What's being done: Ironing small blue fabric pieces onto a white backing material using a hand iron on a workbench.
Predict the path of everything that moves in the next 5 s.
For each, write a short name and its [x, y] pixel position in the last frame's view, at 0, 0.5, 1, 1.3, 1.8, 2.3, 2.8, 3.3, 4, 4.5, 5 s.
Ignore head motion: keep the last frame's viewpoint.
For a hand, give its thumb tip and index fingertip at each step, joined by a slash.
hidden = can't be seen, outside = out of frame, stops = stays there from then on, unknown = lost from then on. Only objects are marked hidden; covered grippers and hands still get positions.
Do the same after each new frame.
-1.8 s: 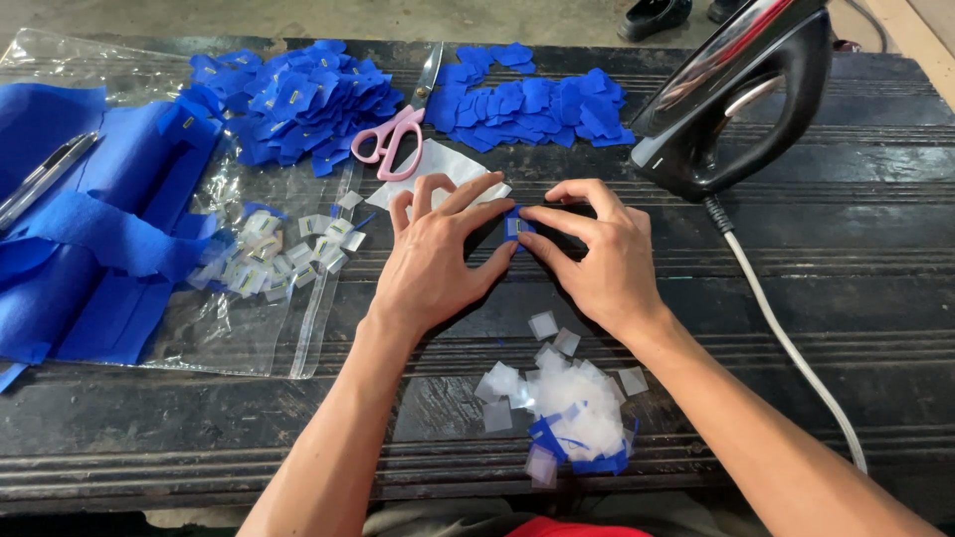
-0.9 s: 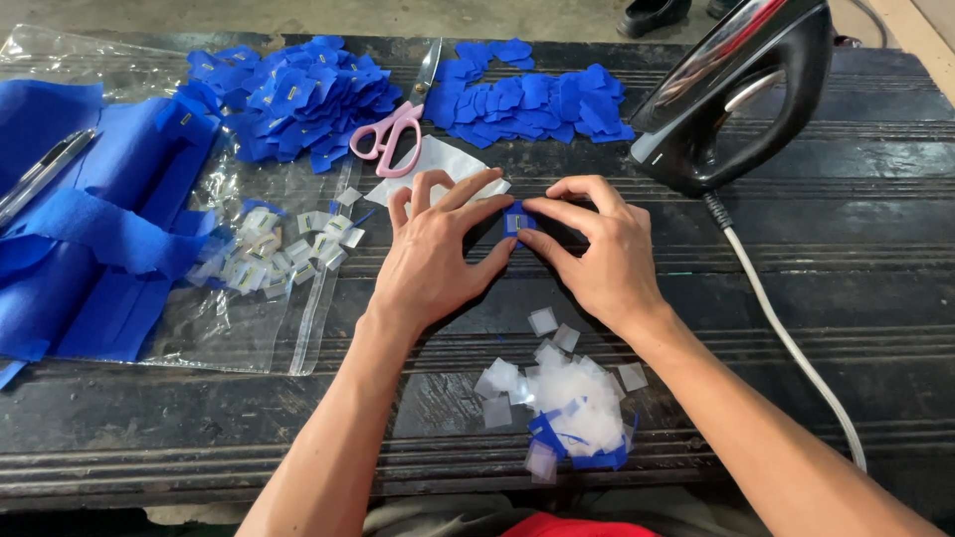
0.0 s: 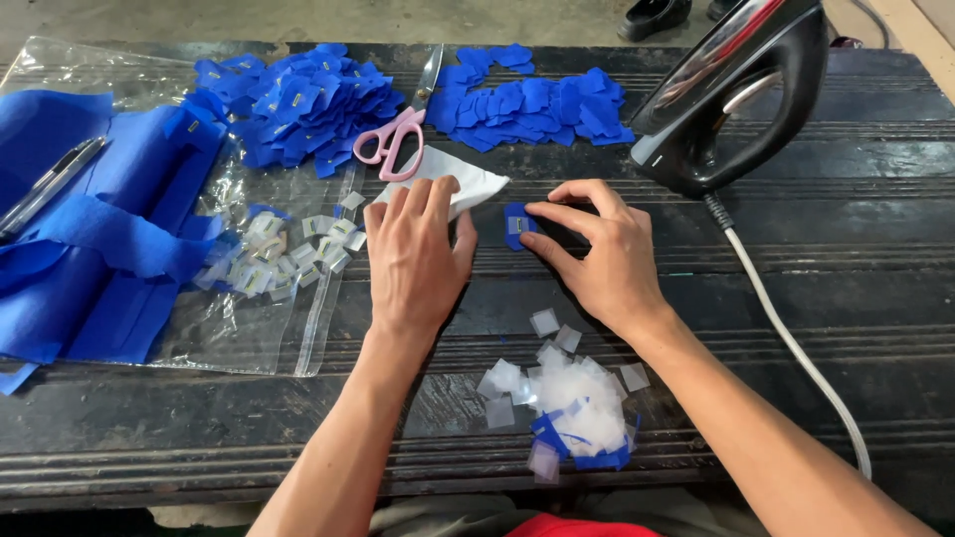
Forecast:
white backing sheet: [448, 182] [445, 173] [497, 195] [508, 208] [522, 228] [520, 234] stops
black clothes iron: [736, 97] [736, 97] [736, 97] [736, 97] [736, 97] [736, 97] [736, 97] [736, 97] [743, 78] [703, 79] [671, 201]
left hand: [463, 218]/[454, 191] [441, 212]/[451, 190] [495, 221]/[501, 211] [533, 245]/[520, 205] [493, 225]/[485, 220] [495, 226]/[485, 221] [517, 251]/[501, 202] [518, 252]/[497, 207] [527, 259]/[498, 212] stops
right hand: [525, 236]/[529, 212] [524, 232]/[526, 206] [535, 217]/[508, 187] [548, 203]/[524, 196] [574, 196]/[550, 204] [549, 240]/[556, 217] [549, 238]/[559, 211] [565, 220]/[579, 178] [781, 104]/[784, 112] [750, 45]/[758, 70] [634, 149]/[684, 164]

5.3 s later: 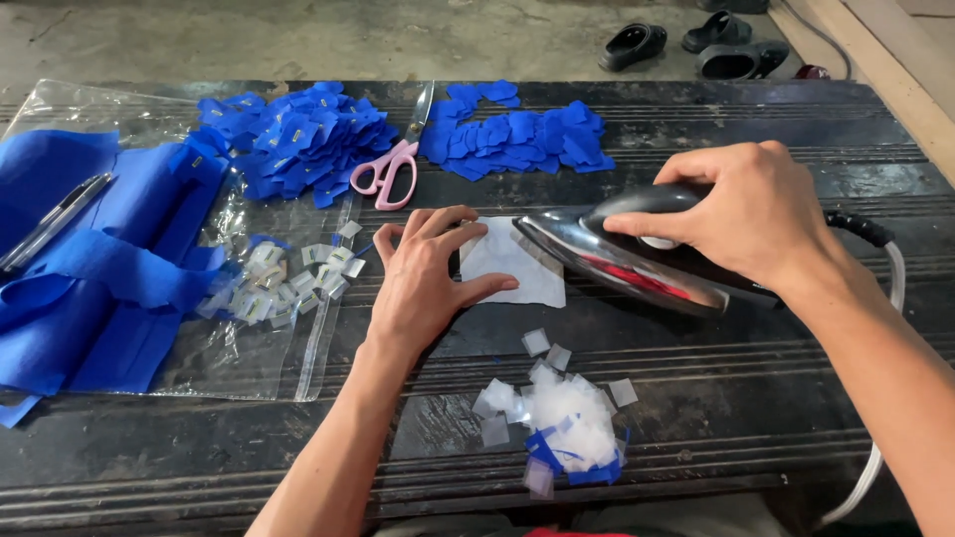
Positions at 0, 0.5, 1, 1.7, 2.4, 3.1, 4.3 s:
black clothes iron: [649, 251] [639, 257] [633, 256] [631, 257] [631, 254] [638, 254] [702, 114]
left hand: [516, 285]/[487, 237] [516, 285]/[488, 236] [516, 286]/[486, 238] [515, 285]/[487, 236] [515, 286]/[486, 236] [515, 287]/[486, 237] [536, 295]/[512, 229]
right hand: [613, 222]/[665, 216] [599, 239]/[640, 212] [596, 240]/[634, 204] [597, 242]/[636, 210] [595, 239]/[634, 204] [605, 228]/[642, 212] [727, 121]/[727, 129]

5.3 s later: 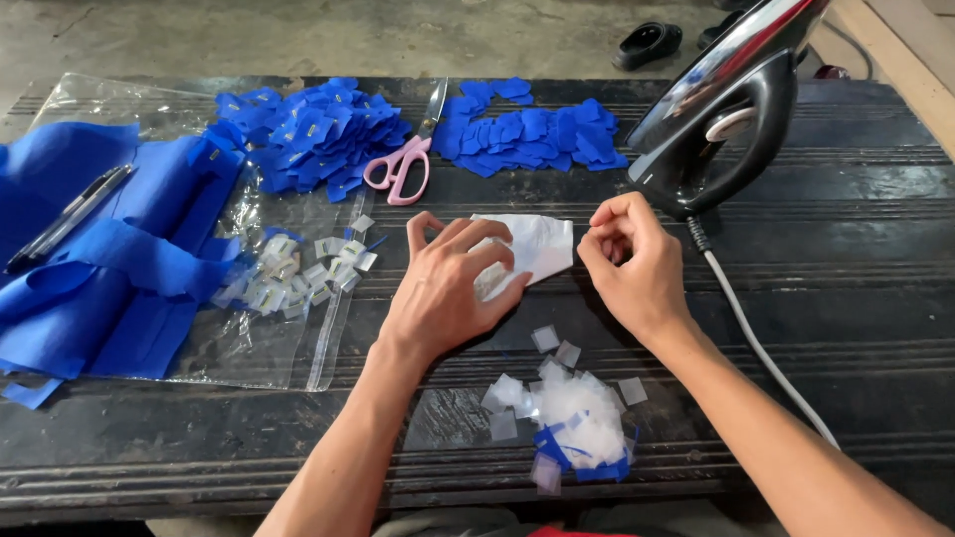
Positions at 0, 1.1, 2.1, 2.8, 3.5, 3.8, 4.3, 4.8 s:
white backing sheet: [525, 251] [515, 228] [459, 201] [443, 194] stops
left hand: [527, 281]/[506, 274] [509, 248]/[499, 260] [493, 221]/[458, 211] [518, 269]/[506, 236] [513, 272]/[512, 243] [513, 272]/[511, 242] [512, 271]/[513, 242] [509, 261]/[506, 242]
right hand: [594, 242]/[599, 228] [555, 252]/[535, 248] [557, 258]/[537, 253] [529, 257]/[528, 240] [528, 258]/[528, 242] [526, 260]/[529, 242] [536, 246]/[536, 246] [552, 331]/[557, 317]

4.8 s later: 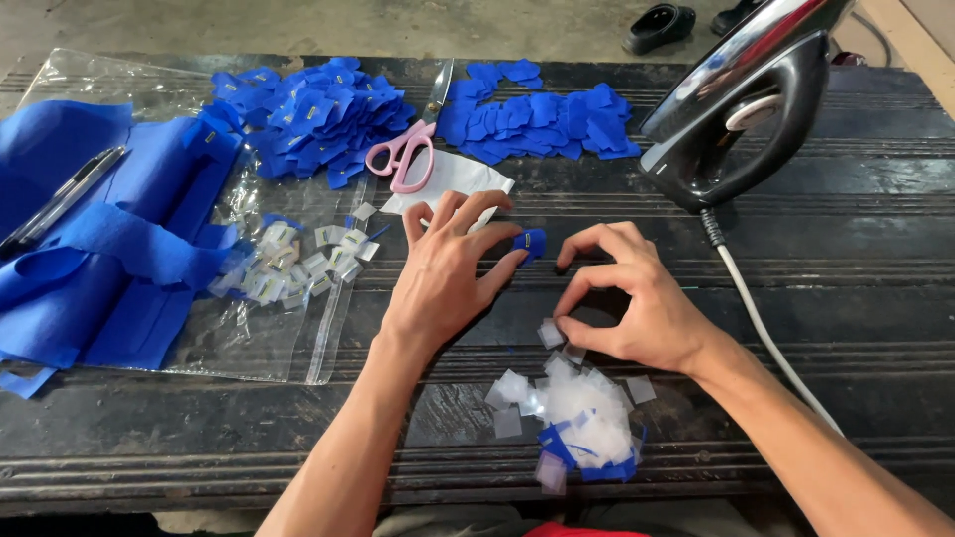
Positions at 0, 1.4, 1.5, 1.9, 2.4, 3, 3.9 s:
left hand: [518, 254]/[514, 234] [526, 248]/[519, 166] [523, 247]/[525, 166] [519, 238]/[518, 165] [344, 110]/[349, 107] [394, 154]/[411, 151] [491, 212]/[491, 207]
right hand: [561, 328]/[566, 313] [528, 245]/[546, 221] [528, 244]/[545, 222] [530, 238]/[543, 220] [567, 214]/[557, 210] [554, 223]/[546, 214] [569, 134]/[572, 135]

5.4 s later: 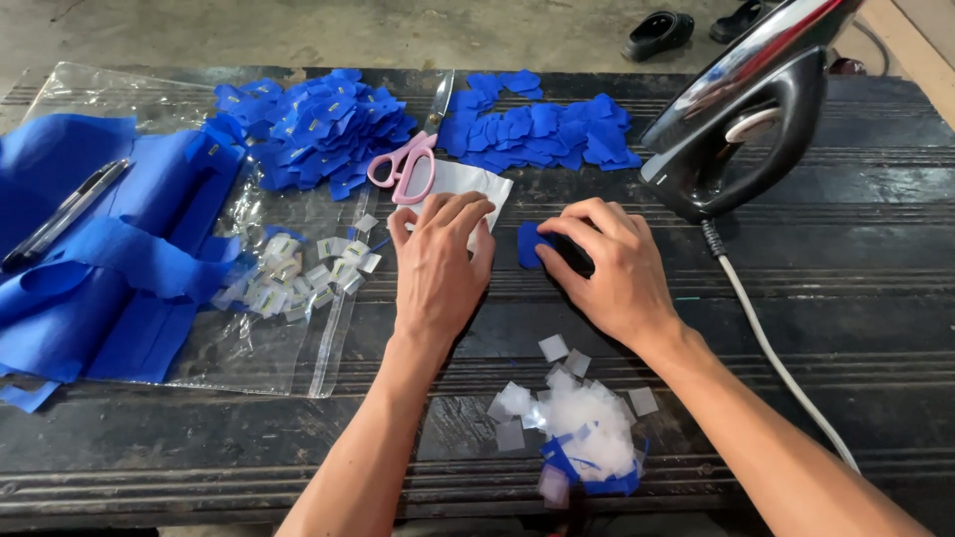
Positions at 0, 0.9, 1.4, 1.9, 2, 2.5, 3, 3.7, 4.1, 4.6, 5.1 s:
small clear transfer label: hidden hidden [518, 199] [522, 201] [531, 206] [551, 220] [555, 222] [535, 242] stops
left hand: [480, 228]/[495, 211] [371, 248]/[345, 242] [521, 208]/[518, 192] [521, 211]/[523, 200] [530, 213]/[532, 202] [546, 228]/[546, 224] [514, 221]/[516, 210] [524, 261]/[522, 228] stops
right hand: [538, 248]/[544, 231] [542, 247]/[548, 233] [541, 246]/[550, 233] [558, 222]/[559, 205] [552, 232]/[555, 209] [546, 238]/[556, 211] [550, 231]/[558, 211] [537, 253]/[546, 231] stops

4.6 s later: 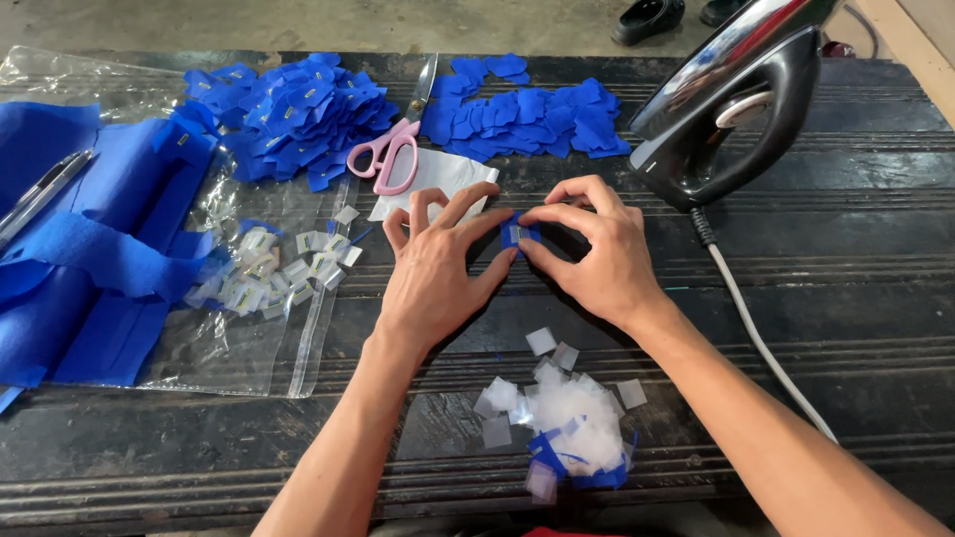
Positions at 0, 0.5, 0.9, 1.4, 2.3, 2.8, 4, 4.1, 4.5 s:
white backing sheet: [436, 179] [436, 179] [436, 179] [436, 179] [436, 179] [436, 179] [445, 192] [446, 192] [459, 185]
left hand: [507, 257]/[509, 218] [506, 256]/[510, 218] [507, 255]/[509, 217] [506, 255]/[508, 219] [506, 257]/[508, 220] [506, 256]/[510, 218] [469, 252]/[456, 210] [462, 247]/[456, 211] [448, 224]/[456, 196]
right hand: [522, 244]/[526, 222] [521, 243]/[526, 223] [520, 243]/[527, 223] [521, 244]/[525, 223] [522, 244]/[524, 223] [521, 244]/[524, 223] [527, 245]/[531, 223] [527, 245]/[531, 222] [536, 224]/[535, 188]

